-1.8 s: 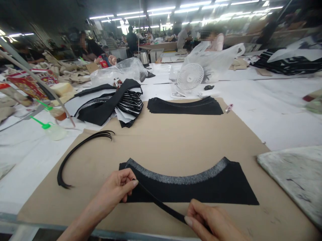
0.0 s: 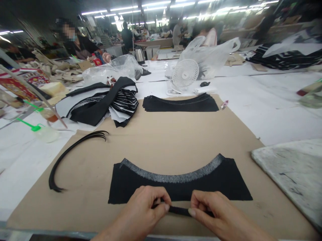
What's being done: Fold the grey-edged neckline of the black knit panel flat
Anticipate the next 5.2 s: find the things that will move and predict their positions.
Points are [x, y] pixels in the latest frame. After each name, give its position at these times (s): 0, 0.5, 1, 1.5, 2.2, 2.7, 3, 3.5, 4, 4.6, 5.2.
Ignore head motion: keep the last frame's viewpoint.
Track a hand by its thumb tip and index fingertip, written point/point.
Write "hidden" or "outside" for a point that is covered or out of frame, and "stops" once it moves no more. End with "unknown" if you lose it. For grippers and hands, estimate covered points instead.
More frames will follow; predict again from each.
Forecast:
narrow black strip: [179, 211] [177, 193] [178, 187] [178, 181] [178, 181] [178, 180] [178, 181] [177, 181] [180, 181] [184, 180] [189, 180]
left hand: [165, 204]/[169, 212] [167, 190]/[168, 196] [168, 184]/[171, 187] [167, 178]/[169, 184] [167, 178]/[168, 183] [167, 179]/[168, 183] [167, 178]/[166, 181] [168, 180]/[165, 181] [169, 181]/[177, 175] [178, 192]/[184, 184] [180, 193]/[187, 183]
right hand: [192, 208]/[198, 220] [192, 190]/[194, 198] [191, 182]/[194, 190] [190, 178]/[191, 186] [190, 178]/[191, 186] [189, 177]/[190, 183] [188, 176]/[190, 182] [189, 177]/[190, 181] [191, 176]/[191, 179] [193, 178]/[195, 178] [209, 174]/[209, 177]

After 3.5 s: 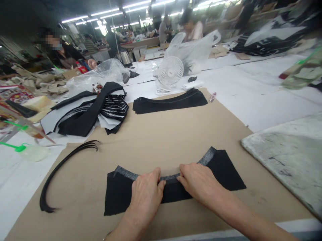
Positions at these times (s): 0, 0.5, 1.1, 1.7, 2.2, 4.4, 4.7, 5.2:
narrow black strip: [171, 181] [173, 180] [178, 179] [182, 178] [187, 179] [184, 179] [183, 179] [175, 182]
left hand: [162, 182]/[159, 183] [162, 183]/[170, 175] [172, 192]/[178, 183] [174, 193]/[181, 182] [179, 194]/[184, 182] unknown
right hand: [182, 175]/[184, 179] [184, 175]/[185, 177] [186, 176]/[188, 175] [201, 169]/[201, 172] [199, 168]/[203, 167] [216, 157]/[213, 158] [210, 164]/[202, 163] [193, 188]/[178, 183]

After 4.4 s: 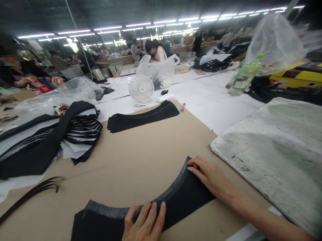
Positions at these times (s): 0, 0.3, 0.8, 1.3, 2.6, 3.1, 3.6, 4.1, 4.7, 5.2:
narrow black strip: [167, 199] [163, 201] [155, 207] [141, 214] [141, 212] [142, 212] [136, 214] [137, 214] [137, 215] [128, 216]
right hand: [192, 166]/[190, 167] [186, 177]/[180, 178] [175, 209]/[160, 206] [176, 212]/[149, 212] [165, 213]/[146, 216] [165, 213]/[147, 216] [162, 215]/[142, 215] [161, 215]/[142, 216] [158, 218]/[141, 217] [147, 222]/[132, 221]

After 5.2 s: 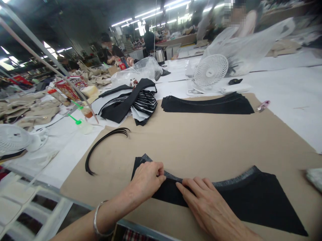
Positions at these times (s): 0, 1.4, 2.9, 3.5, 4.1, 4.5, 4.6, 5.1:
narrow black strip: [175, 180] [167, 178] [163, 176] [149, 167] stops
black knit panel with grey edge: [207, 199] [207, 199] [207, 199] [207, 199] [207, 199] [207, 199] [207, 199] [199, 191]
left hand: [162, 177]/[162, 179] [162, 174]/[159, 173] [145, 163]/[147, 162] [144, 164]/[143, 158] [137, 169]/[146, 163] [136, 167]/[146, 162] [136, 163]/[145, 162] [136, 158]/[143, 156]
right hand: [190, 195]/[178, 186] [182, 195]/[168, 180] [183, 195]/[167, 180] [162, 184]/[151, 171] [161, 182]/[151, 170] stops

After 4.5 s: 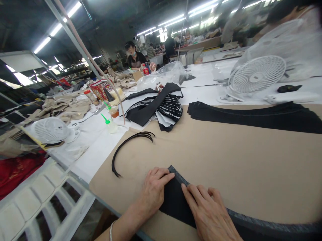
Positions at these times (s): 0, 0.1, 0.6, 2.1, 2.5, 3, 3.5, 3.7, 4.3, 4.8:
black knit panel with grey edge: [249, 231] [249, 231] [244, 229] [237, 229] [236, 230] [236, 231] [237, 231] [235, 229] [239, 231] [239, 230]
left hand: [166, 180]/[176, 176] [166, 176]/[175, 175] [166, 170]/[174, 169] [174, 176]/[180, 180] [173, 175]/[181, 182] [172, 177]/[178, 182] [170, 182]/[179, 183] [165, 175]/[176, 176] [163, 180]/[172, 177] [163, 181]/[172, 177]
right hand: [196, 207]/[183, 187] [197, 206]/[183, 186] [193, 204]/[183, 189] [185, 184]/[181, 183] [186, 183]/[182, 184] [189, 189]/[181, 188] [189, 197]/[179, 191] [189, 191]/[179, 186] [185, 186]/[174, 179] [186, 189]/[171, 175]

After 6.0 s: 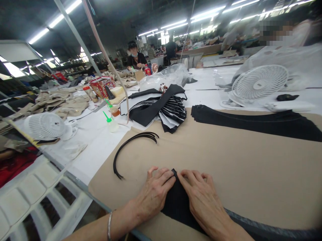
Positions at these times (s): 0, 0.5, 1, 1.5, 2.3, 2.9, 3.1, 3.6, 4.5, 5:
black knit panel with grey edge: [247, 232] [246, 232] [247, 231] [248, 232] [250, 235] outside outside outside [247, 240] [246, 240]
left hand: [167, 185]/[178, 179] [166, 185]/[177, 179] [166, 186]/[178, 178] [166, 187]/[176, 178] [164, 187]/[176, 179] [164, 186]/[176, 181] [165, 184]/[174, 182] [182, 191]/[192, 191] [190, 192]/[200, 201] [195, 203]/[203, 201]
right hand: [191, 187]/[177, 175] [187, 185]/[175, 173] [185, 186]/[174, 175] [184, 183]/[173, 172] [185, 180]/[173, 173] [190, 192]/[186, 186] [193, 196]/[191, 193] [202, 203]/[198, 199] [208, 204]/[204, 204] [213, 208]/[204, 209]

